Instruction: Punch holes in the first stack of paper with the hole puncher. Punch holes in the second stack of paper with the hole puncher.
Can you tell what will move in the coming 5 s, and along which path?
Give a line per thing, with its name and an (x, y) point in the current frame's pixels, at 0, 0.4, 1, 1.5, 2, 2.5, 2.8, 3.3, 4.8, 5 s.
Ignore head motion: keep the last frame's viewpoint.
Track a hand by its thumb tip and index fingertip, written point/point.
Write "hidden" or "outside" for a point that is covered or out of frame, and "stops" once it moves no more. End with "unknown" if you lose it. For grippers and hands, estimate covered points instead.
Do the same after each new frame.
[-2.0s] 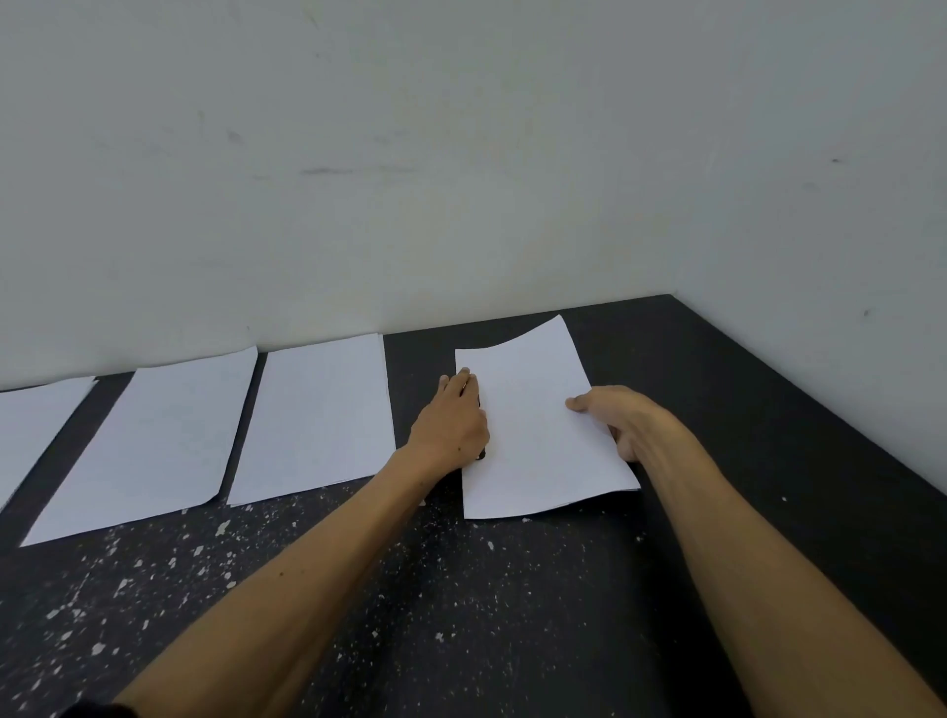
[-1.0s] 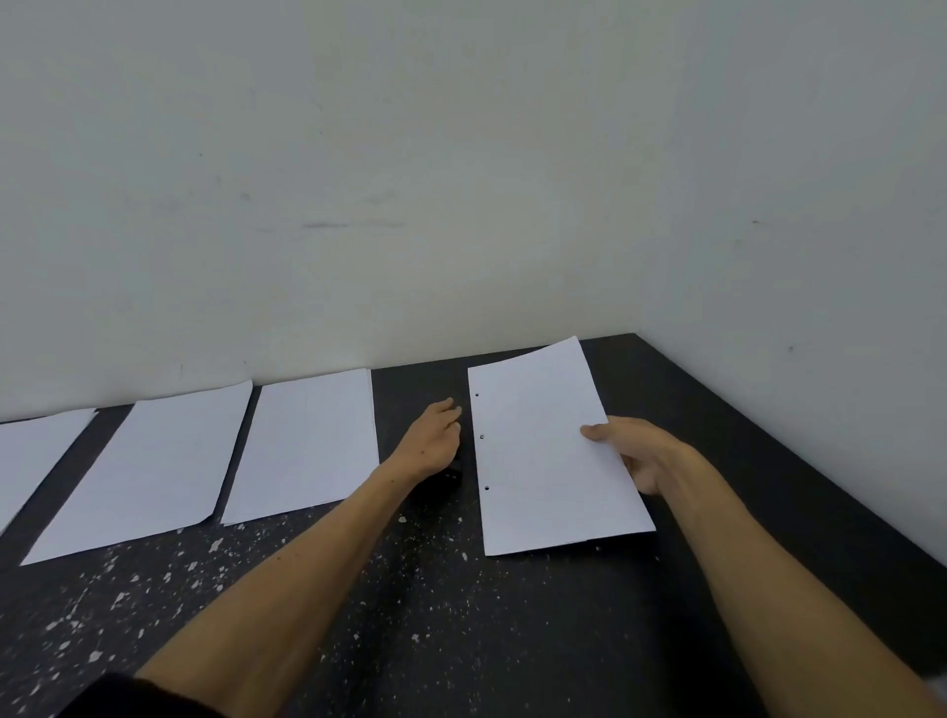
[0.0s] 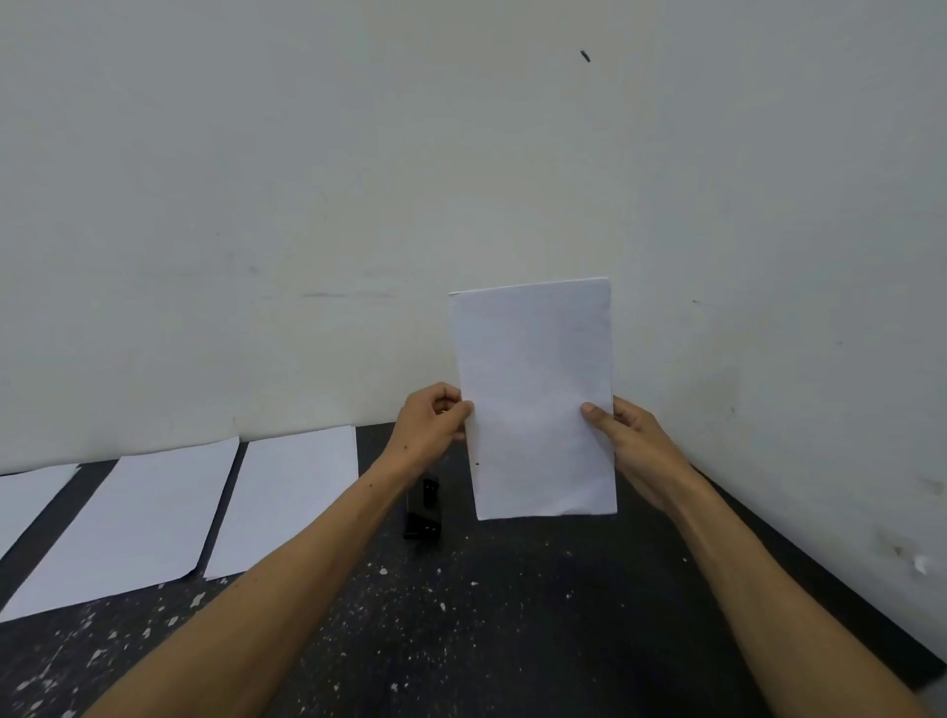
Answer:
stack of white paper: (537, 400) (577, 393) (588, 410) (612, 469) (614, 472) (612, 473) (608, 474) (619, 465) stops
left hand: (466, 404)/(468, 410) (514, 393)/(512, 396) (530, 401)/(529, 408) (555, 451)/(556, 449) (559, 457)/(561, 453) (557, 457)/(562, 451) (553, 456)/(558, 457) (485, 425)/(491, 430) (323, 528)/(309, 525) (324, 543)/(310, 511)
right hand: (586, 401)/(574, 398) (619, 402)/(608, 399) (632, 409)/(624, 408) (648, 442)/(649, 446) (653, 447)/(658, 447) (648, 451)/(656, 451) (645, 444)/(659, 439) (516, 457)/(519, 451) (339, 514)/(340, 495) (336, 509)/(351, 493)

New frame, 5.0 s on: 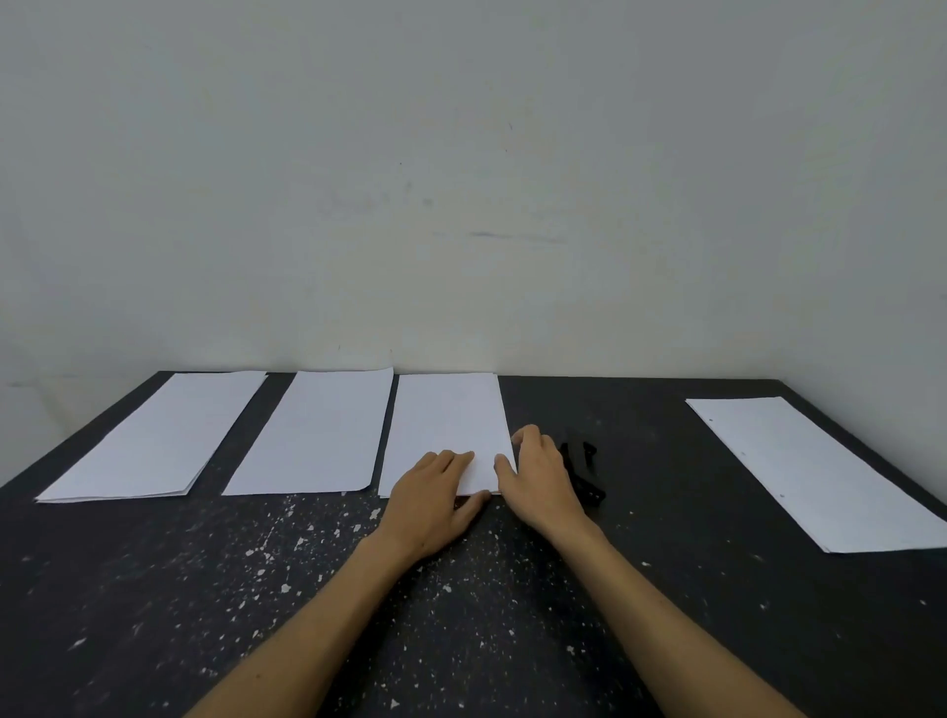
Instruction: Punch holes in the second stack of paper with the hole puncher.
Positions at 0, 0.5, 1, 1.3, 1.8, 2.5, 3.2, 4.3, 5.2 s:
stack of white paper: (445, 426) (445, 426) (442, 426) (442, 421) (473, 370) (467, 392) (469, 384) (431, 391) (455, 431)
left hand: (487, 487)/(467, 452) (473, 473)/(473, 458) (458, 464)/(470, 454) (456, 464)/(469, 455) (417, 382)/(417, 385) (394, 386)/(404, 399) (396, 281)/(416, 210) (331, 331)/(340, 330) (383, 450)/(377, 439)
right hand: (500, 456)/(512, 443) (494, 430)/(518, 426) (491, 425)/(499, 433) (478, 427)/(491, 421) (536, 407)/(524, 371) (518, 391)/(513, 366) (532, 299)/(538, 230) (504, 348)/(490, 353) (509, 440)/(519, 426)

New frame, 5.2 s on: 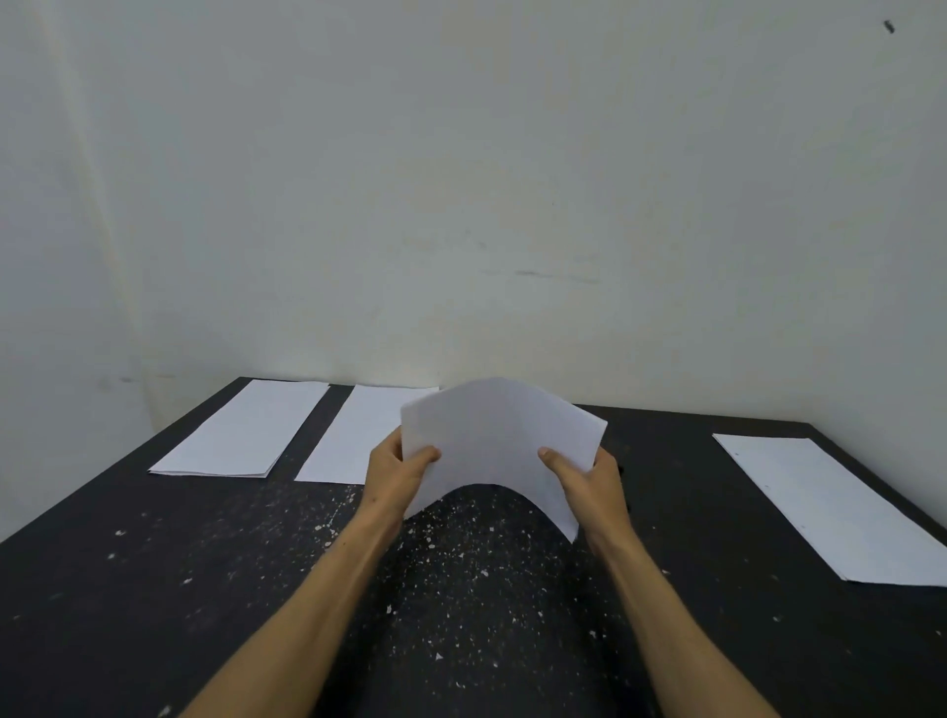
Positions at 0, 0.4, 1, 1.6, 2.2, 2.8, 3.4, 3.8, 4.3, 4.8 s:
stack of white paper: (496, 440) (504, 443) (531, 400) (550, 407) (627, 487) (698, 502) (706, 522) (697, 519) (690, 521) (675, 516)
black hole puncher: (611, 476) (611, 476) (611, 476) hidden hidden hidden (628, 479) stops
left hand: (437, 447)/(431, 438) (441, 470)/(430, 453) (437, 408)/(434, 392) (530, 408)/(529, 394) (600, 472)/(608, 461) (608, 442)/(611, 444) (623, 454)/(608, 442) (617, 457)/(608, 445) stops
right hand: (545, 446)/(554, 435) (557, 475)/(562, 460) (584, 442)/(587, 422) (607, 465)/(602, 451) (657, 474)/(645, 462) (724, 492)/(716, 476) (731, 513)/(727, 507) (718, 511)/(716, 505) (708, 507)/(705, 507) (694, 506)/(690, 504)

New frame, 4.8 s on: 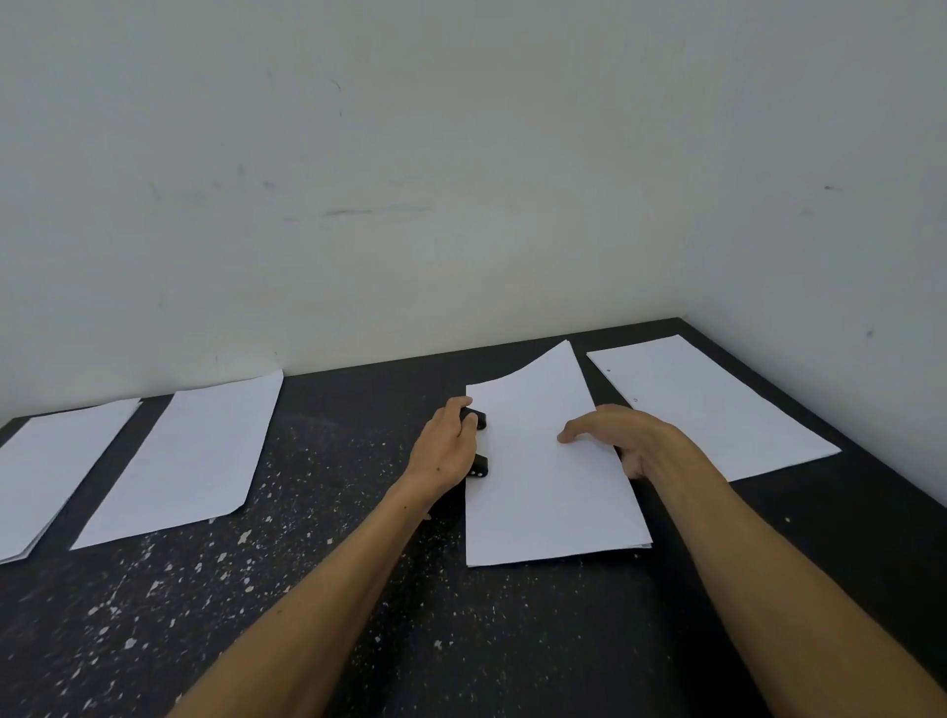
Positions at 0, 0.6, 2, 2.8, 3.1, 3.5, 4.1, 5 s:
stack of white paper: (545, 460) (548, 471) (550, 486) (551, 486) (552, 484) (554, 481) (545, 462) (546, 451)
left hand: (467, 410)/(467, 394) (467, 411)/(469, 399) (491, 416)/(469, 407) (464, 422)/(475, 382) stops
right hand: (559, 447)/(560, 442) (563, 455)/(563, 449) (566, 463)/(563, 457) (563, 466)/(565, 457) (567, 465)/(567, 457) (567, 464)/(573, 453) (561, 445)/(562, 441) (557, 437)/(563, 431)

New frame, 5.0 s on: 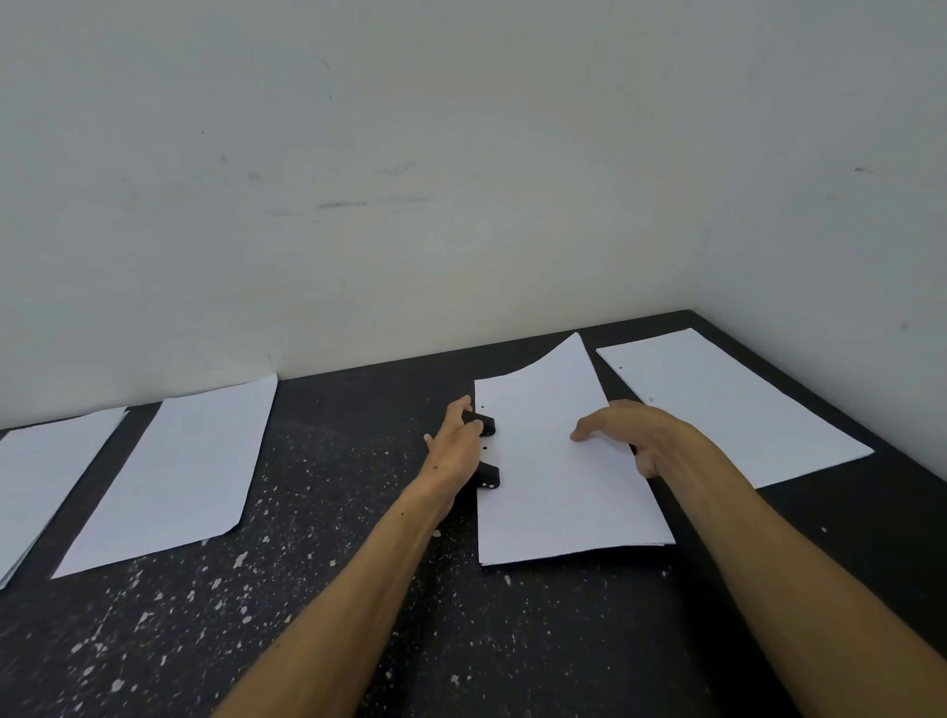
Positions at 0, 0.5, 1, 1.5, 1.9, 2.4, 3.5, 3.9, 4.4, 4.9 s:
stack of white paper: (559, 456) (555, 445) (552, 441) (550, 441) (550, 443) (551, 440) (581, 440) (621, 425) (694, 373) (743, 374)
left hand: (470, 423)/(468, 395) (470, 423)/(468, 395) (468, 425)/(469, 396) (473, 428)/(465, 399) (508, 425)/(477, 388) (481, 431)/(472, 404) (490, 421)/(482, 404) (502, 391)/(501, 391) (583, 367)/(581, 377) (649, 385)/(647, 384)
right hand: (571, 442)/(576, 434) (570, 431)/(574, 427) (567, 427)/(571, 423) (566, 426)/(571, 422) (564, 427)/(571, 422) (563, 426)/(568, 422) (595, 422)/(599, 416) (642, 404)/(637, 391) (713, 344)/(703, 326) (820, 361)/(803, 356)

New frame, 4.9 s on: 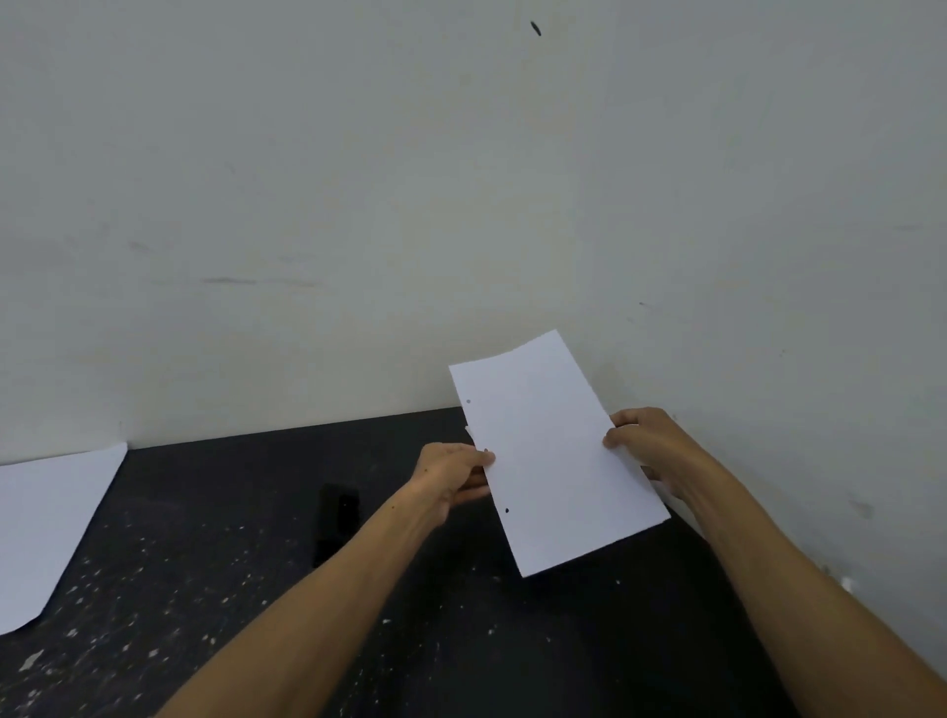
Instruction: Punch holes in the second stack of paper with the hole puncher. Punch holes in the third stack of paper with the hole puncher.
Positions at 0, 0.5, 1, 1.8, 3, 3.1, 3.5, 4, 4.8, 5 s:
stack of white paper: (552, 452) (564, 468) (555, 477) (553, 480) (475, 467) stops
stack of white paper: (44, 526) (44, 526) (44, 526) (44, 526) (44, 526) (44, 526) (44, 526) outside outside outside
left hand: (491, 459)/(491, 459) (511, 471)/(510, 473) (499, 473)/(502, 470) (509, 477)/(498, 467) outside outside outside outside stops
right hand: (612, 442)/(602, 438) (618, 454)/(615, 456) (611, 461)/(605, 465) (606, 467)/(611, 448) (122, 541)/(128, 526) (80, 559)/(96, 540) (25, 552)/(68, 538) (0, 544)/(66, 528) outside/(30, 536) (9, 563)/(6, 543)

